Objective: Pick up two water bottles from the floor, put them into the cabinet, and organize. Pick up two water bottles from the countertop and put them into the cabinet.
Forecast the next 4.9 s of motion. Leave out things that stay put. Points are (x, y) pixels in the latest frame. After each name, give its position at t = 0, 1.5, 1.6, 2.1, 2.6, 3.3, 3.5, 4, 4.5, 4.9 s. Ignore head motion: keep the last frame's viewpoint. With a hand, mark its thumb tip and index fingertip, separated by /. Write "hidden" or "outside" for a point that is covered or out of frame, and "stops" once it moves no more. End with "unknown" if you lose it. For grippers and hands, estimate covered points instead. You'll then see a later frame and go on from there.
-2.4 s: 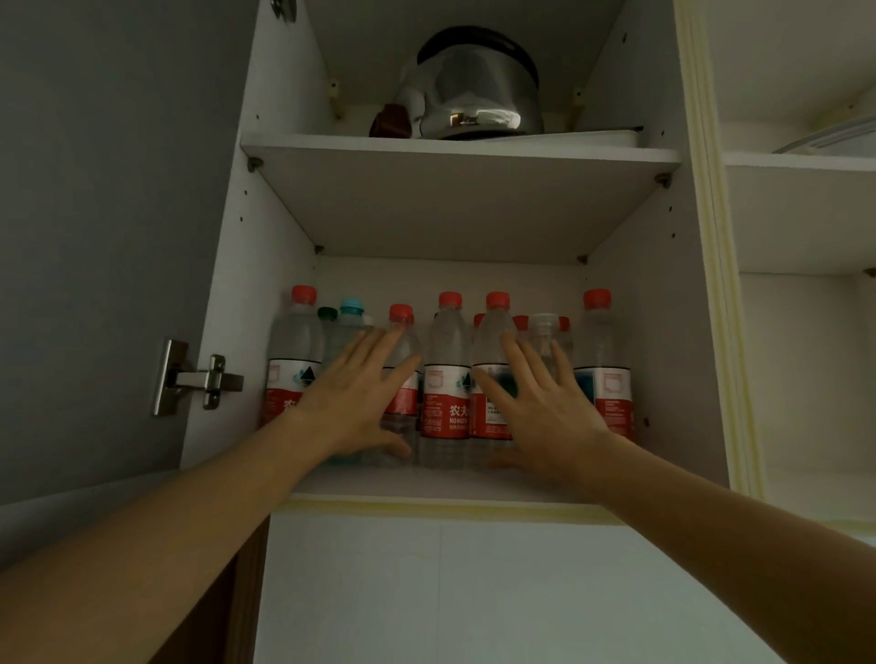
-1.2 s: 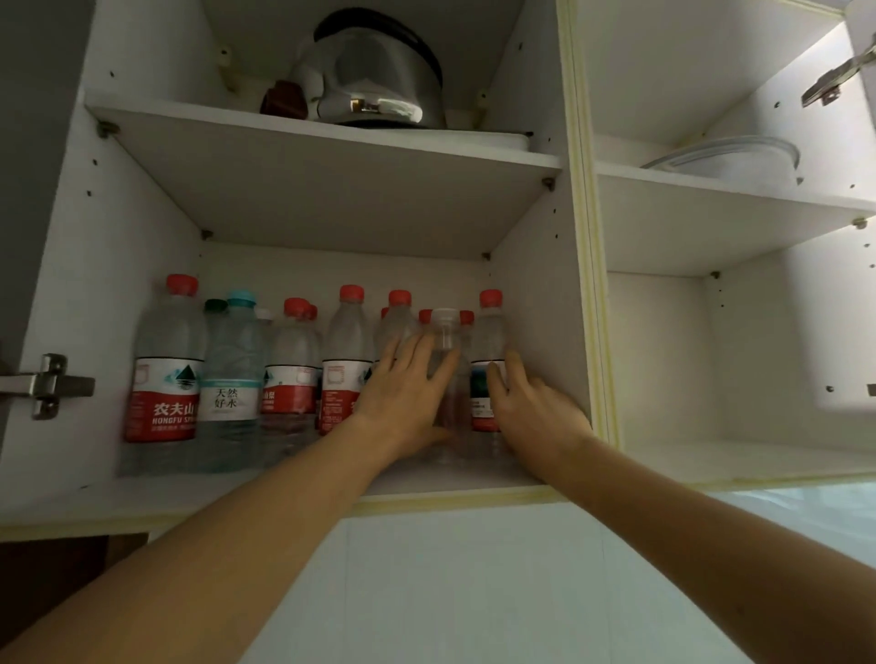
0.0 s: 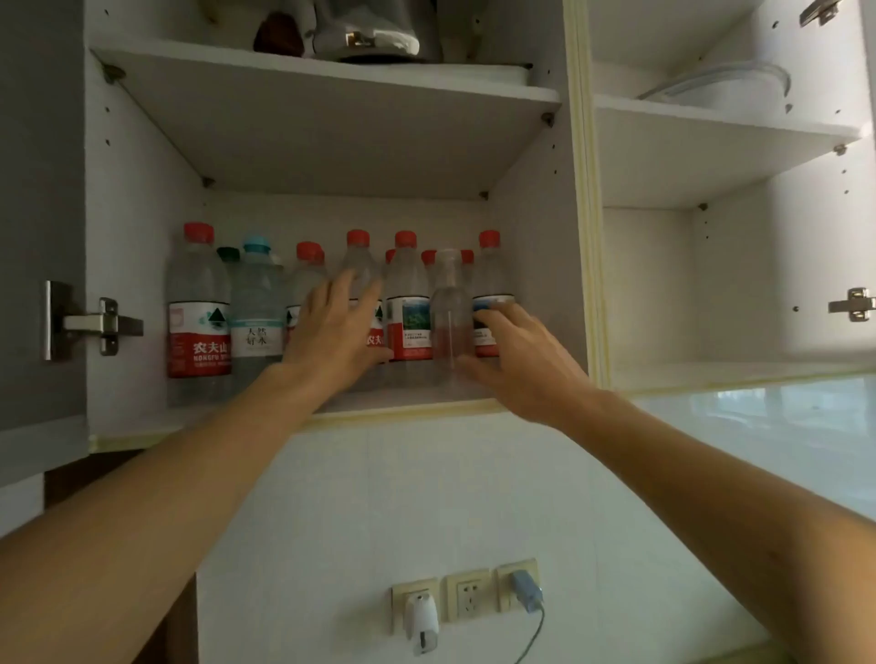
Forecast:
green-capped bottle with red and white label: hidden outside outside outside outside outside outside outside (692, 634) (746, 357)
green-capped bottle with green label: hidden outside outside outside outside outside outside outside (783, 615) (858, 329)
left hand: (392, 354)/(377, 279) outside outside outside outside outside outside outside outside/(675, 613) (815, 371)/(729, 340)
right hand: (455, 354)/(469, 316) outside outside outside outside outside outside outside outside/(802, 620) (872, 381)/outside

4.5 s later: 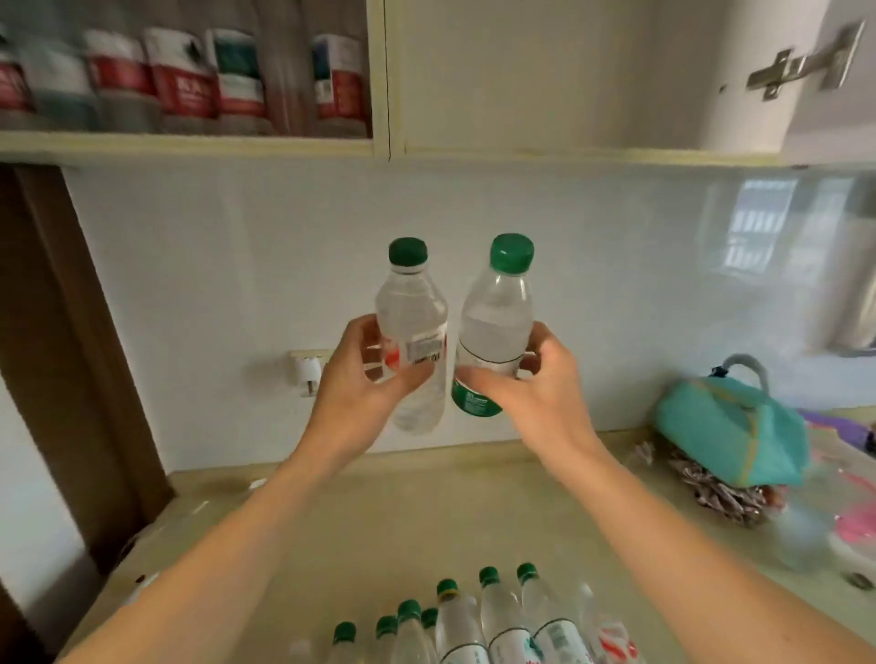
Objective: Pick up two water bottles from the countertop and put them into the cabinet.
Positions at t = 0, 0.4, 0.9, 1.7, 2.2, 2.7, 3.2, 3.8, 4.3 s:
green-capped bottle with red and white label: (412, 340) (459, 60) outside (473, 42) (483, 45) stops
green-capped bottle with green label: (491, 333) outside outside (547, 39) stops
green-capped bottle with green label: (412, 643) (412, 643) (412, 643) (412, 643) (412, 643) (412, 643) (412, 643) outside (406, 562)
green-label bottle with yellow neck ring: (460, 633) (460, 633) (460, 633) (460, 633) (460, 633) (460, 633) (460, 633) outside (449, 524)
left hand: (430, 361)/(397, 322) (496, 50)/(446, 21) outside (499, 26)/(473, 23) outside (433, 249)/(430, 257) (411, 526)/(400, 529) (420, 588)/(419, 592) (392, 488)/(395, 481)
right hand: (458, 369)/(494, 332) (547, 61)/(594, 9) (567, 6)/outside (532, 49)/(542, 43) (566, 17)/outside (496, 292)/(491, 286) (462, 526)/(462, 514) (432, 578)/(456, 587) (434, 447)/(437, 453)

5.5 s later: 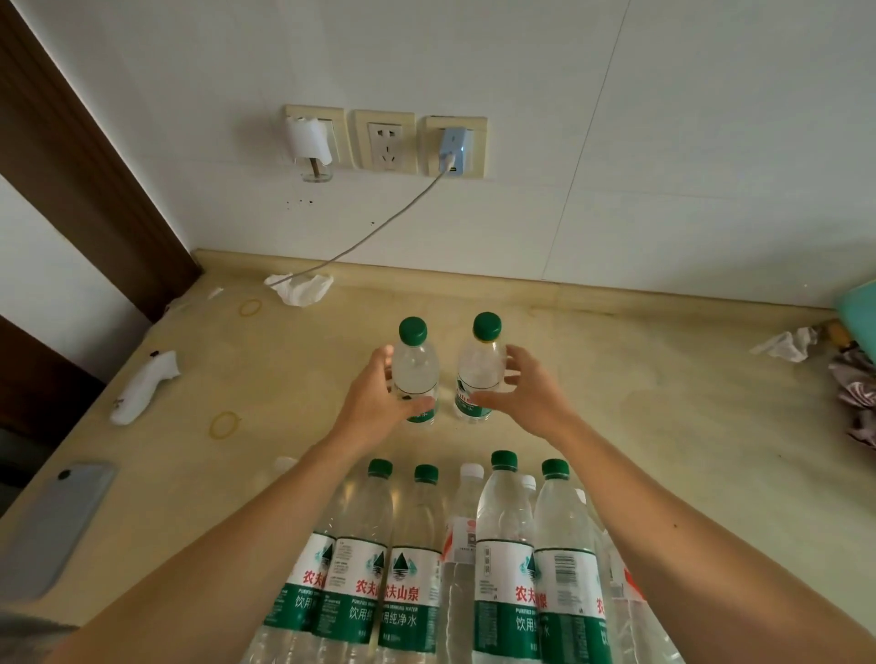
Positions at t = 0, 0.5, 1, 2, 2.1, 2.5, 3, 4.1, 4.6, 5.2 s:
green-capped bottle with green label: (415, 374) (413, 372) (317, 283) hidden hidden hidden hidden hidden hidden hidden
green-label bottle with yellow neck ring: (479, 372) (478, 364) (514, 270) hidden hidden hidden hidden hidden hidden hidden
green-capped bottle with green label: (505, 568) (505, 568) (505, 568) (505, 568) (505, 568) (505, 568) (505, 568) (505, 568) (505, 568) (509, 586)
green-capped bottle with green label: (568, 575) (568, 575) (568, 575) (568, 575) (568, 575) (568, 575) (568, 575) (568, 575) (568, 575) (580, 605)
left hand: (437, 401)/(405, 349) (438, 402)/(408, 372) (444, 305)/(403, 254) unknown
right hand: (468, 396)/(500, 346) (458, 396)/(477, 363) (472, 313)/(533, 261) unknown

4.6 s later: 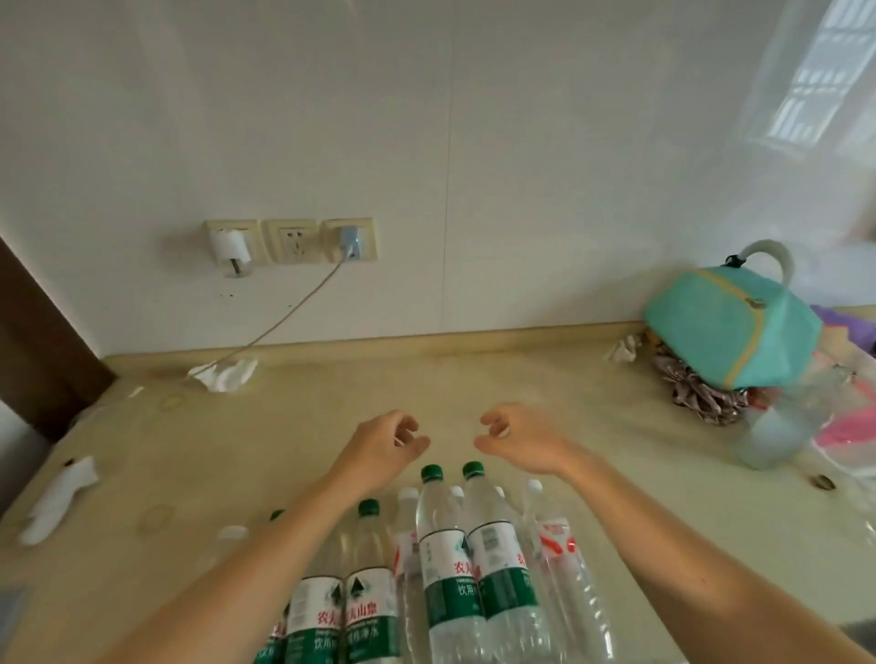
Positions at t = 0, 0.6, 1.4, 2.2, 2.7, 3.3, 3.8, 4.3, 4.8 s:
green-capped bottle with green label: (448, 564) (446, 572) (418, 410) (413, 416) (409, 418) (401, 249) hidden hidden outside
green-capped bottle with green label: (498, 559) (499, 563) (470, 408) (467, 411) (468, 411) (513, 287) hidden outside outside
left hand: (428, 435)/(417, 426) (438, 469)/(438, 470) (416, 385)/(414, 360) (435, 433)/(402, 394) (431, 442)/(404, 418) (440, 293)/(399, 247) outside outside outside
right hand: (473, 439)/(482, 420) (467, 476)/(474, 487) (465, 393)/(468, 376) (454, 445)/(469, 411) (454, 449)/(467, 418) (476, 344)/(499, 304) outside outside outside

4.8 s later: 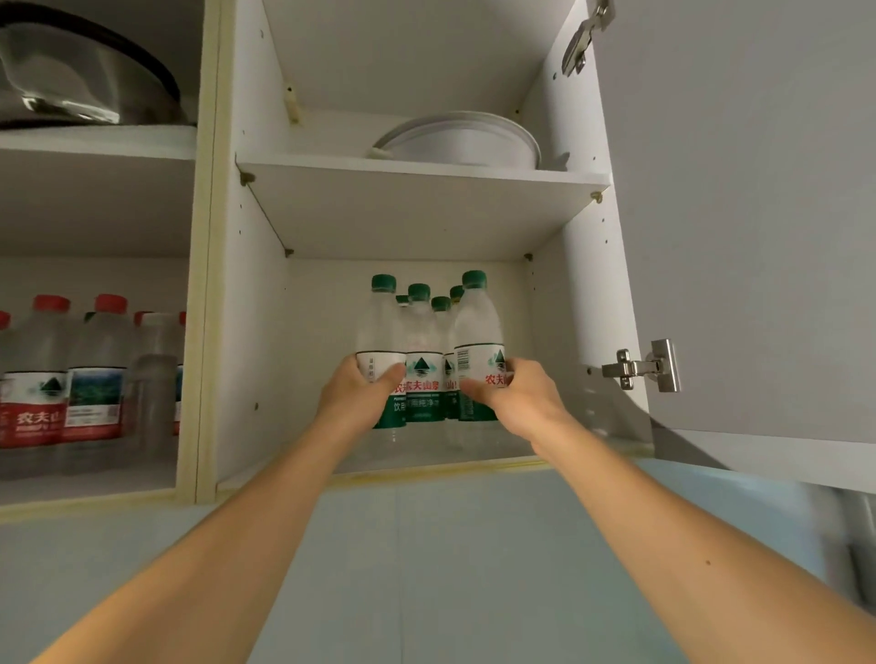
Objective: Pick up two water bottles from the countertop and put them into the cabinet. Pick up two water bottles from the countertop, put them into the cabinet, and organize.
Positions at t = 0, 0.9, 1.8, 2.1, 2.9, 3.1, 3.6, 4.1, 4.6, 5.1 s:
green-capped bottle with green label: (382, 363) (436, 360) hidden hidden hidden hidden hidden hidden hidden hidden
green-capped bottle with green label: (479, 359) (515, 359) hidden hidden hidden hidden hidden hidden hidden hidden
left hand: (400, 361)/(384, 362) (445, 386)/(418, 367) outside outside outside outside outside outside outside outside
right hand: (458, 379)/(475, 375) (513, 386)/(532, 366) outside outside outside outside outside outside outside outside

